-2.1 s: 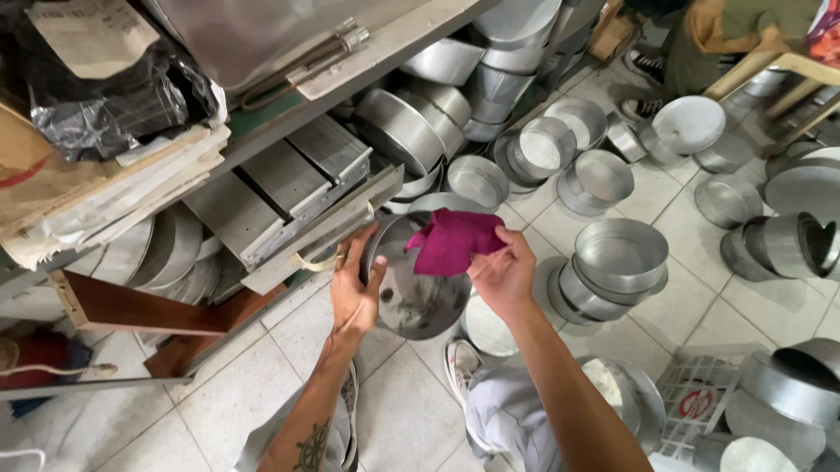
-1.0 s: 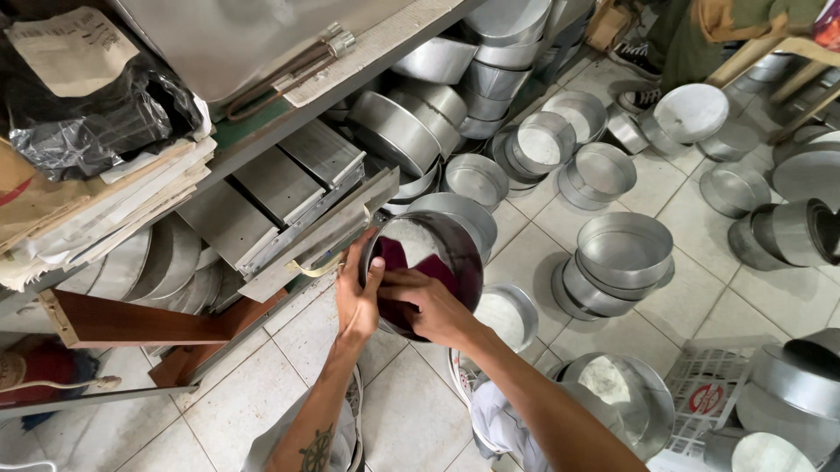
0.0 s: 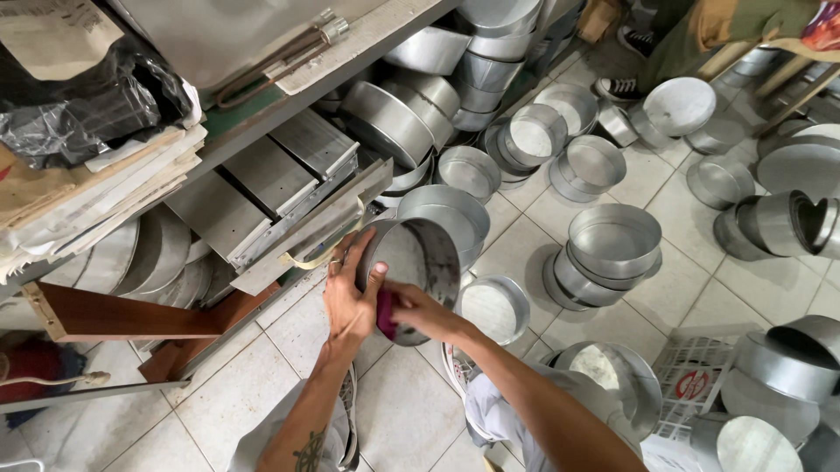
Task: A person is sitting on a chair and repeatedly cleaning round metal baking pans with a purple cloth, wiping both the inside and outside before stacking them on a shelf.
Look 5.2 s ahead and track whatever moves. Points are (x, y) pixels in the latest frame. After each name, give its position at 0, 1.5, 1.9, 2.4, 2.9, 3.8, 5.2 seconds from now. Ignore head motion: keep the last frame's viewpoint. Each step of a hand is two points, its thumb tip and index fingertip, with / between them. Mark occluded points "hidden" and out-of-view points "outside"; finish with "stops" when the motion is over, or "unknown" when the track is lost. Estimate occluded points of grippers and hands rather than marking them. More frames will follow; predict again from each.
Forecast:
round metal baking pan: (411, 279) (390, 266) (390, 306) (398, 315) (409, 312) (406, 280) (400, 293)
purple cloth: (386, 312) (378, 315) (422, 336) (454, 306) (434, 242) (432, 240) (417, 252)
left hand: (384, 263)/(375, 227) (349, 242)/(345, 222) (352, 252)/(364, 267) (383, 268)/(379, 292) (403, 300)/(401, 307) (389, 265)/(390, 285) (379, 254)/(387, 273)
right hand: (376, 314)/(366, 314) (391, 338)/(395, 337) (419, 365)/(435, 346) (441, 332)/(441, 314) (428, 233)/(433, 231) (449, 225)/(426, 217) (436, 238)/(414, 227)

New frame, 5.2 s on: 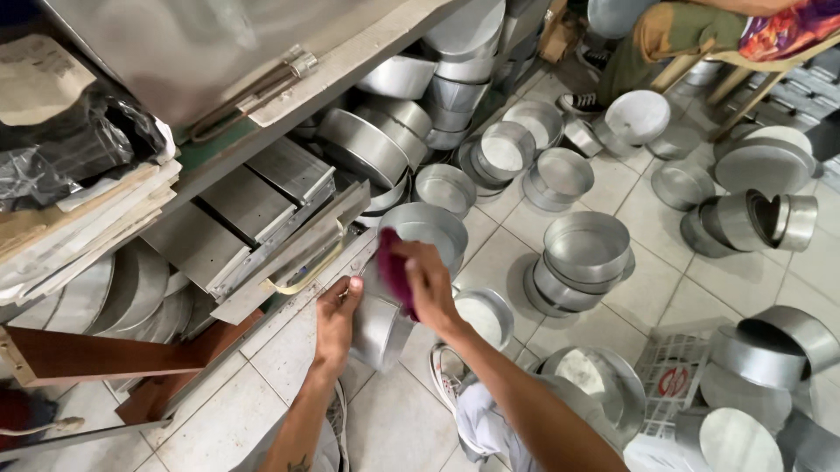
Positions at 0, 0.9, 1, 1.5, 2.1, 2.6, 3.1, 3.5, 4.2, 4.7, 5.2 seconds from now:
round metal baking pan: (381, 312) (389, 300) (401, 298) (382, 314) (374, 279) (383, 293) (395, 292) (394, 304) (394, 294) (375, 311) (384, 304)
purple cloth: (394, 270) (408, 266) (435, 264) (381, 279) (408, 301) (393, 257) (433, 260) (427, 263) (429, 278) (390, 279) (391, 276)
left hand: (357, 275)/(366, 293) (366, 296)/(377, 297) (376, 299)/(382, 306) (363, 284)/(380, 284) (350, 281)/(349, 304) (371, 283)/(377, 279) (362, 290)/(368, 311) (363, 283)/(372, 272) (359, 286)/(348, 316) (356, 284)/(366, 280) (362, 279)/(373, 295)
right hand: (411, 255)/(390, 246) (423, 250)/(405, 246) (457, 239)/(423, 245) (380, 308)/(374, 290) (413, 270)/(390, 290) (391, 270)/(383, 245) (451, 228)/(426, 236) (439, 238)/(427, 261) (442, 262)/(425, 272) (392, 277)/(380, 266) (410, 273)/(391, 249)

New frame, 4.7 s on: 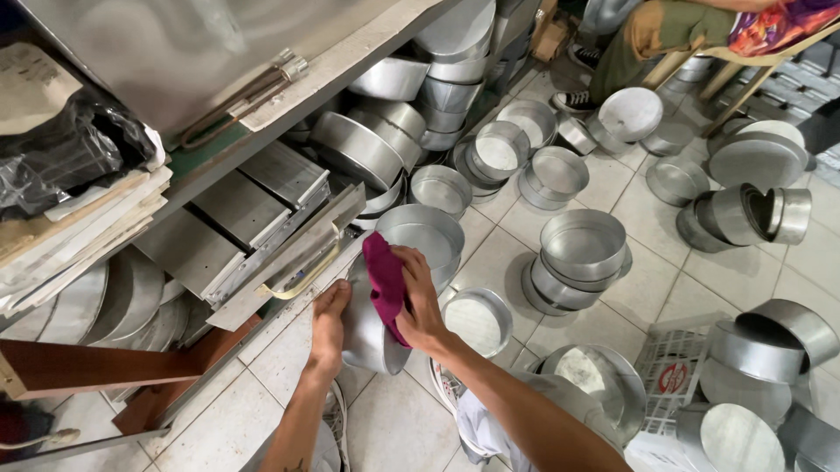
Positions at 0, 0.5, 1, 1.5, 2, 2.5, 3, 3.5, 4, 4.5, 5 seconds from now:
round metal baking pan: (371, 315) (380, 308) (374, 275) (374, 287) (381, 290) (395, 290) (369, 311) (379, 324) (392, 327) stops
purple cloth: (385, 282) (386, 279) (403, 308) (389, 279) (387, 277) (435, 266) (364, 287) (390, 288) (430, 285) stops
left hand: (351, 288)/(361, 284) (356, 283)/(368, 299) (349, 284)/(346, 313) (360, 281)/(372, 297) (360, 285)/(374, 301) (363, 303)/(362, 281) (349, 278)/(363, 281) (377, 298)/(355, 321) (351, 299)/(355, 311) (340, 293)/(326, 313) (348, 287)/(358, 291)
right hand: (387, 281)/(374, 269) (404, 276)/(385, 252) (400, 271)/(367, 284) (393, 269)/(380, 261) (389, 275)/(387, 248) (444, 247)/(432, 259) (363, 304)/(364, 295) (389, 268)/(375, 259) (410, 253)/(436, 275) (417, 248)/(441, 268) (410, 248)/(433, 277)

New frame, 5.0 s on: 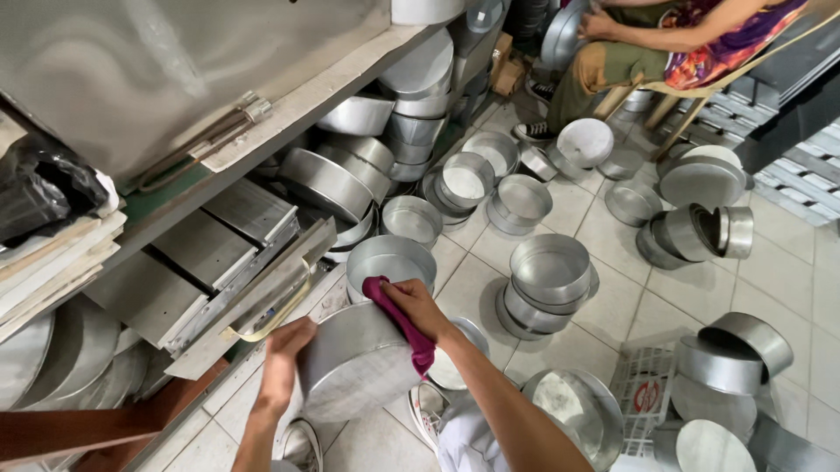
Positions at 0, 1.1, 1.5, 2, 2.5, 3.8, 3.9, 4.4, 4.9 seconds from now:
round metal baking pan: (360, 361) (346, 349) (346, 337) (372, 313) (343, 335) (347, 324) (352, 331) (372, 321) (340, 334)
purple cloth: (400, 319) (419, 270) (365, 310) (416, 273) (373, 299) (346, 304) (355, 301) (411, 308) (339, 302)
left hand: (315, 325)/(327, 329) (337, 327)/(323, 316) (341, 309)/(337, 301) (337, 322)/(343, 346) (311, 316)/(326, 330) (328, 311)/(350, 321) (334, 320)/(355, 332) (347, 341)/(353, 334) (316, 310)/(343, 313)
right hand: (378, 282)/(402, 310) (434, 262)/(448, 276) (367, 318)/(356, 309) (416, 264)/(389, 276) (370, 307)/(369, 285) (340, 328)/(332, 302) (351, 306)/(345, 281) (416, 263)/(397, 272) (338, 330)/(326, 305)

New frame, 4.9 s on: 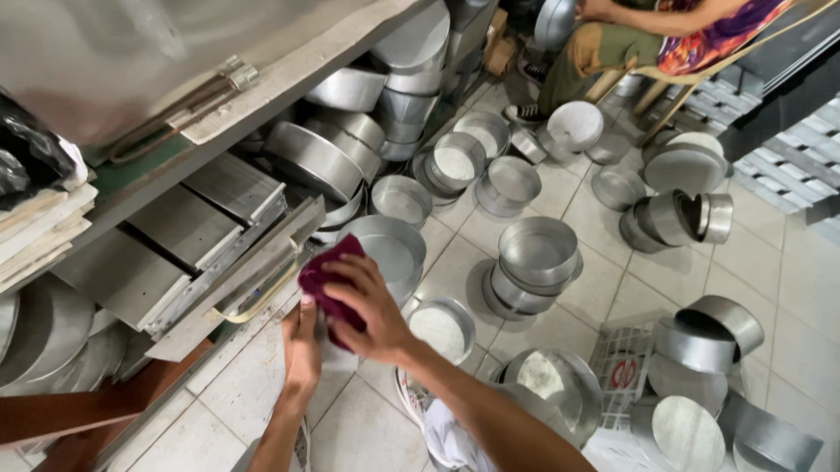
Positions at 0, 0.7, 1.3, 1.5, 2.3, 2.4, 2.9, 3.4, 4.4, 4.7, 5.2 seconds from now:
round metal baking pan: (333, 319) (350, 317) (357, 303) (356, 288) (348, 324) (353, 318) (347, 346) (354, 314) (338, 329) (359, 304) (340, 326)
purple cloth: (333, 286) (354, 279) (382, 271) (388, 358) (345, 287) (373, 277) (347, 304) (392, 292) (338, 300) (402, 289) (340, 292)
left hand: (309, 294)/(336, 297) (326, 304)/(345, 330) (329, 314)/(335, 346) (348, 321)/(353, 346) (331, 303)/(339, 335) (322, 309)/(330, 342) (324, 300)/(343, 297) (320, 299)/(334, 317) (323, 304)/(341, 312) (314, 310)/(326, 330) (317, 304)/(334, 322)
right hand: (333, 315)/(321, 290) (349, 290)/(346, 261) (390, 256)/(368, 248) (376, 276)/(356, 302) (346, 295)/(328, 278) (373, 254)/(363, 244) (349, 297)/(333, 298) (404, 251)/(383, 251) (328, 330)/(321, 312) (414, 238)/(388, 247) (344, 305)/(327, 288)

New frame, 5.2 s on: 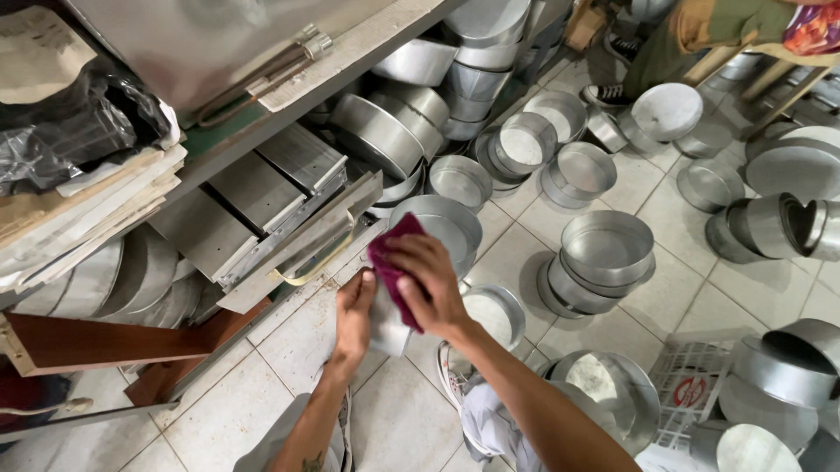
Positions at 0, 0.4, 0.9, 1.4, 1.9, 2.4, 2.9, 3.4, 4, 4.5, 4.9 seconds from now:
round metal baking pan: (391, 299) (404, 302) (409, 287) (402, 289) (389, 306) (405, 292) (411, 287) (389, 298) (355, 262) (388, 298) (402, 303)
purple cloth: (395, 265) (439, 265) (452, 271) (431, 252) (387, 279) (448, 269) (454, 257) (392, 281) (396, 283) (417, 258) (435, 254)
left hand: (372, 275)/(386, 294) (380, 294)/(400, 275) (371, 280)/(383, 301) (374, 284)/(384, 296) (371, 277)/(387, 288) (369, 297)/(384, 274) (373, 282)/(377, 309) (372, 278)/(385, 286) (306, 266)/(315, 268) (362, 272)/(372, 291) (389, 276)/(392, 267)
right hand: (398, 278)/(383, 260) (445, 234)/(433, 256) (464, 225)/(441, 231) (439, 229)/(425, 227) (389, 302)/(386, 294) (449, 226)/(433, 225) (453, 229)/(432, 222) (405, 268)/(391, 253) (399, 277)/(406, 249) (418, 253)/(404, 249) (434, 231)/(415, 242)

